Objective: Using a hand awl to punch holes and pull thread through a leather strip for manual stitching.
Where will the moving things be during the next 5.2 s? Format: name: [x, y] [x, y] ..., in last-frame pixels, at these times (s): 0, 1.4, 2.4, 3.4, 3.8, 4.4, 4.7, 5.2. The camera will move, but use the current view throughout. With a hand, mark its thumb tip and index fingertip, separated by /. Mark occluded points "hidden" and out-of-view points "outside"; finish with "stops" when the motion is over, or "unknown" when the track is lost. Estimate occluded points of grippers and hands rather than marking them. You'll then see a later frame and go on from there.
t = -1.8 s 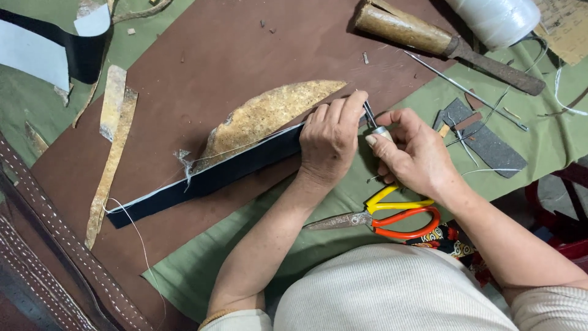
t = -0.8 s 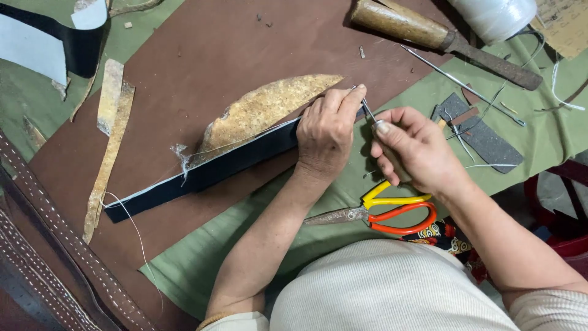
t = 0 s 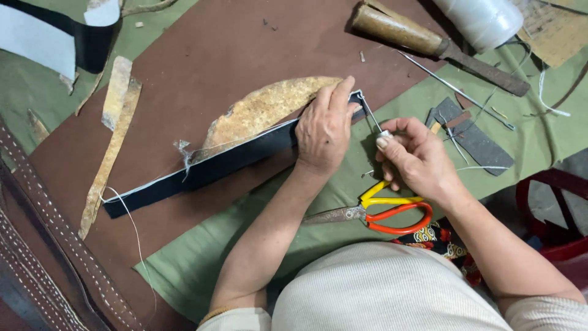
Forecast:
wooden-handled stitching awl: [385, 136] [475, 136] [432, 115] [390, 118] [422, 108] [399, 129] [388, 138] [433, 104]
white sewing thread: [359, 95] [362, 114] [372, 112] [367, 108] [373, 116] [360, 122] [355, 126] [365, 121]
left hand: [358, 102]/[351, 77] [353, 102]/[353, 95] [353, 102]/[352, 91] [352, 104]/[351, 89] [351, 104]/[350, 91] [350, 104]/[351, 91] [351, 103]/[354, 94] [349, 106]/[349, 98]
right hand: [382, 142]/[382, 129] [448, 151]/[457, 124] [401, 120]/[413, 110] [398, 111]/[390, 110] [409, 122]/[405, 106] [379, 142]/[382, 127] [375, 146]/[375, 139] [395, 124]/[414, 115]

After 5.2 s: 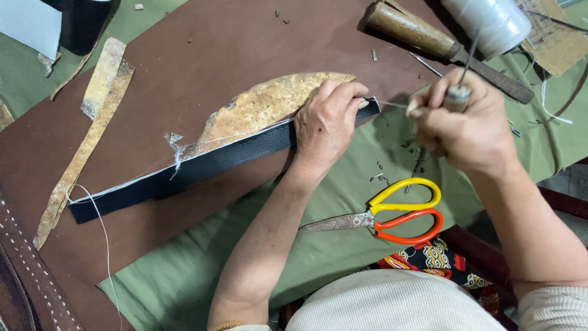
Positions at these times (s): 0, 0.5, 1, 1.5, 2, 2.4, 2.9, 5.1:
wooden-handled stitching awl: [458, 96] [465, 77] [450, 93] [397, 96] [401, 96] [408, 103] [419, 116] hidden
white sewing thread: [393, 105] [395, 94] [398, 109] [370, 96] [372, 97] [377, 102] [382, 112] hidden
right hand: [414, 118]/[437, 107] [419, 99]/[445, 86] [427, 93]/[428, 80] [382, 106]/[377, 98] [384, 104]/[384, 93] [398, 113]/[392, 104] [394, 132]/[394, 129] unknown

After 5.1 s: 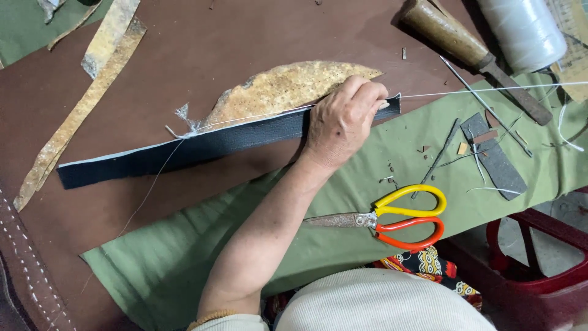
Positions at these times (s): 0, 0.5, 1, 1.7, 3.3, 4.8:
wooden-handled stitching awl: hidden hidden outside [456, 111] hidden hidden
white sewing thread: hidden hidden [474, 100] [417, 104] hidden hidden

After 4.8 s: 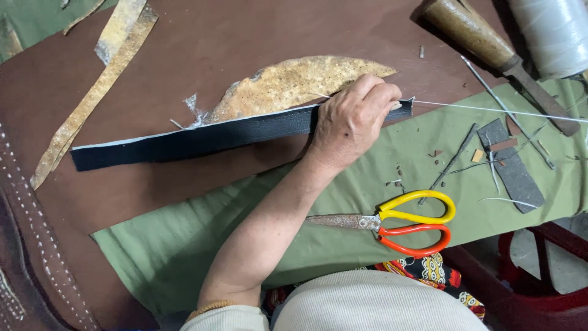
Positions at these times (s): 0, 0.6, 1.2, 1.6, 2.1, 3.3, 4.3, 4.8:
wooden-handled stitching awl: hidden hidden [452, 89] [470, 108] [432, 148] [435, 139] stops
long black leather strip: [243, 132] [256, 132] [254, 129] [260, 127] stops
white sewing thread: hidden [498, 117] [513, 116] [524, 117] [500, 117] stops
left hand: [395, 100]/[398, 98] [397, 102]/[399, 100] [400, 96]/[400, 91] [400, 92]/[398, 89] [398, 86]/[402, 84] [395, 80]/[401, 76] [392, 91]/[401, 77] [392, 92]/[400, 81]

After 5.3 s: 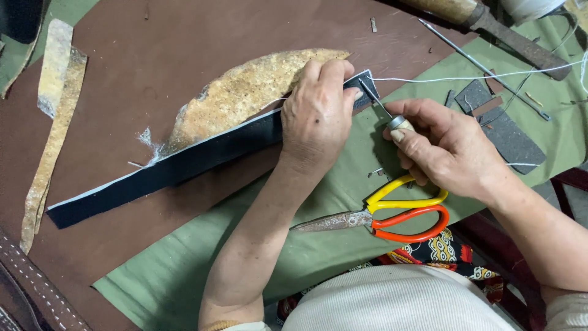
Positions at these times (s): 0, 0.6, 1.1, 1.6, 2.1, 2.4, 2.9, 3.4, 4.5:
wooden-handled stitching awl: [397, 123] [396, 124] [401, 124] [410, 123] [403, 120] [402, 120] [399, 116] [378, 85] [392, 113]
left hand: [355, 94]/[349, 74] [355, 88]/[351, 75] [355, 84]/[358, 78] [352, 84]/[354, 71] stops
right hand: [399, 134]/[386, 109] [394, 136]/[384, 112] [402, 135]/[389, 111] [411, 137]/[401, 112] [405, 132]/[395, 109] [403, 132]/[393, 108] [403, 134]/[390, 101] [420, 116]/[388, 88] [385, 113]/[382, 112]

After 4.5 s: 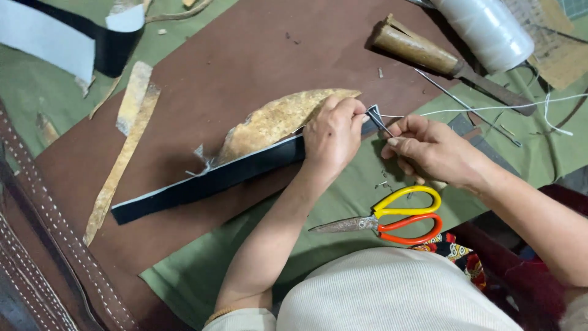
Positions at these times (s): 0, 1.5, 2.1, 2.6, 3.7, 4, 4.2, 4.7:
long black leather strip: [246, 168] [257, 166] [254, 166] [255, 165] [256, 164] [257, 165] [260, 163] [262, 161]
left hand: [364, 118]/[363, 112] [369, 119]/[367, 116] [367, 118]/[366, 116] [365, 116]/[364, 115] [367, 114]/[365, 114] [367, 113]/[363, 112] [347, 103]/[356, 96] [361, 114]/[369, 112]
right hand: [391, 143]/[389, 142] [396, 160]/[397, 141] [394, 154]/[390, 140] [389, 151]/[384, 139] [402, 146]/[399, 146] [393, 154]/[398, 140] [392, 155]/[397, 142] [388, 162]/[395, 143]

